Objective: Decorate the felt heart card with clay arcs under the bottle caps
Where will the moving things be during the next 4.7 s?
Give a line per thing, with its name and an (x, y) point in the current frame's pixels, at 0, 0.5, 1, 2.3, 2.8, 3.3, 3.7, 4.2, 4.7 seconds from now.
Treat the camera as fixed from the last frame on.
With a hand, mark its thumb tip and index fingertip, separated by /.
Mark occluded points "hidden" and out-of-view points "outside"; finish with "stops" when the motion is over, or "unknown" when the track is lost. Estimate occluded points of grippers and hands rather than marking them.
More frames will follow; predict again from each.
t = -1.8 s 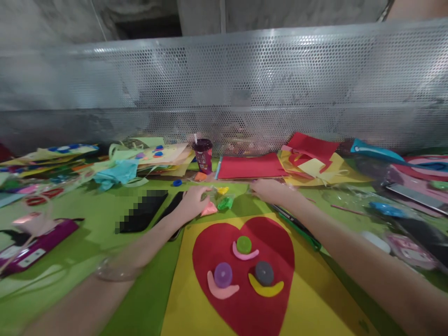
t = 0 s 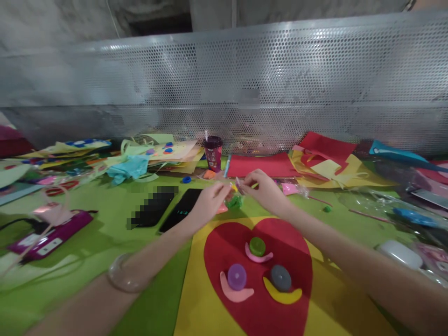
small plastic bag of purple clay: (237, 184) (234, 187) (231, 186) (233, 187) (232, 190) (231, 194) stops
left hand: (230, 184)/(230, 188) (234, 191)/(238, 201) (234, 192)/(235, 201) (237, 197)/(238, 206) (236, 197)/(235, 209) (236, 201)/(237, 182) (235, 197)/(237, 184) (234, 199)/(237, 187) (242, 200)/(241, 192)
right hand: (241, 185)/(246, 189) (241, 191)/(243, 199) (240, 191)/(238, 195) (244, 196)/(242, 202) (250, 190)/(248, 198) (246, 182)/(246, 187) (244, 186)/(238, 189) (241, 190)/(238, 198) (243, 185)/(239, 188)

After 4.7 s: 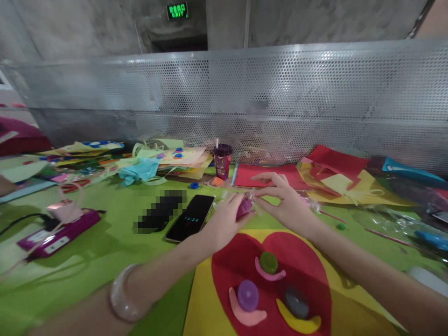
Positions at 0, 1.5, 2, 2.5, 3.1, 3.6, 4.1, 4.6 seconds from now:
small plastic bag of purple clay: (244, 205) (258, 224) (244, 222) (227, 223) stops
green-handled scissors: (334, 251) (334, 251) (334, 251) (334, 251) (334, 251) (334, 251) (321, 258) (307, 264)
left hand: (253, 211)/(251, 202) (266, 226)/(264, 234) (242, 228)/(247, 210) (253, 245)/(265, 231) (256, 252)/(262, 234) (254, 246)/(261, 234) (254, 245)/(263, 235) (253, 247)/(264, 239)
right hand: (256, 196)/(252, 199) (290, 214)/(291, 218) (275, 239)/(267, 243) (290, 253)/(271, 248) (295, 244)/(273, 249) (298, 238)/(281, 244) unknown

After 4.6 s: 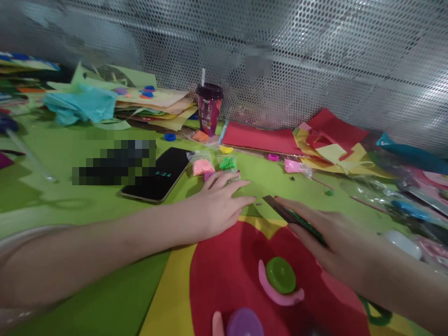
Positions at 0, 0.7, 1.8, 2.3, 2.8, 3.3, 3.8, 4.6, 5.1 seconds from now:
green-handled scissors: (309, 230) (299, 234) hidden (325, 206) stops
left hand: (239, 208)/(253, 200) (238, 213)/(254, 203) (237, 216)/(256, 206) (236, 210)/(251, 203) (237, 207)/(252, 199) (239, 205)/(252, 199) (240, 207)/(252, 201) (244, 219)/(250, 215) (243, 220)/(246, 219)

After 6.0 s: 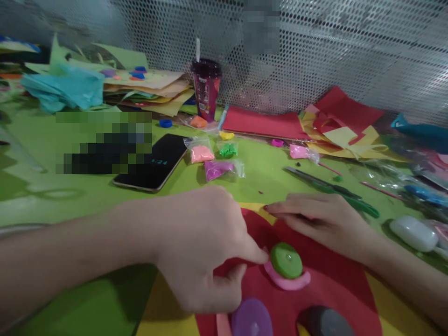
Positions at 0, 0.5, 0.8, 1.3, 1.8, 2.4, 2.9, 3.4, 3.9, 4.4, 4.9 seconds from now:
right hand: (283, 212)/(267, 215) (283, 208)/(269, 211) (283, 211)/(268, 212) (284, 217)/(270, 213) (284, 231)/(276, 227) (288, 232)/(284, 239) (290, 230)/(282, 240) (291, 229)/(278, 240) (277, 203)/(280, 209) (280, 198)/(284, 212) (277, 196)/(268, 205)

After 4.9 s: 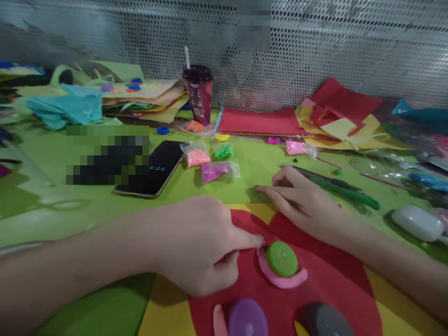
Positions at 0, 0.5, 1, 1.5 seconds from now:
left hand: (229, 254)/(263, 249) (233, 214)/(256, 208) (232, 193)/(246, 188) (235, 205)/(245, 192)
right hand: (271, 193)/(263, 202) (269, 195)/(267, 208) (279, 175)/(271, 199) (285, 227)/(259, 220)

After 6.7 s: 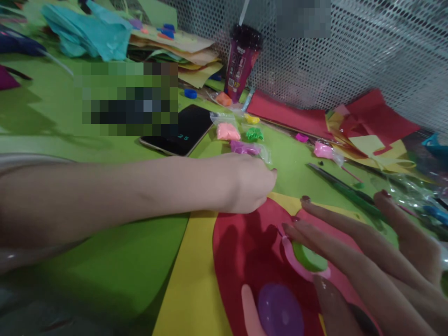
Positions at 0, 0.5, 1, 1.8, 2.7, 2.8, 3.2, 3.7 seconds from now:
small plastic bag of purple clay: (249, 149) (249, 149) (249, 149) (256, 153) (307, 191) (311, 194) (320, 199) (264, 146)
left hand: (261, 182)/(274, 171) (259, 189)/(273, 170) (256, 193)/(274, 172) (269, 171)/(267, 137) (304, 202)/(321, 163) (312, 208)/(324, 162) (311, 211)/(332, 164) (268, 153)/(276, 144)

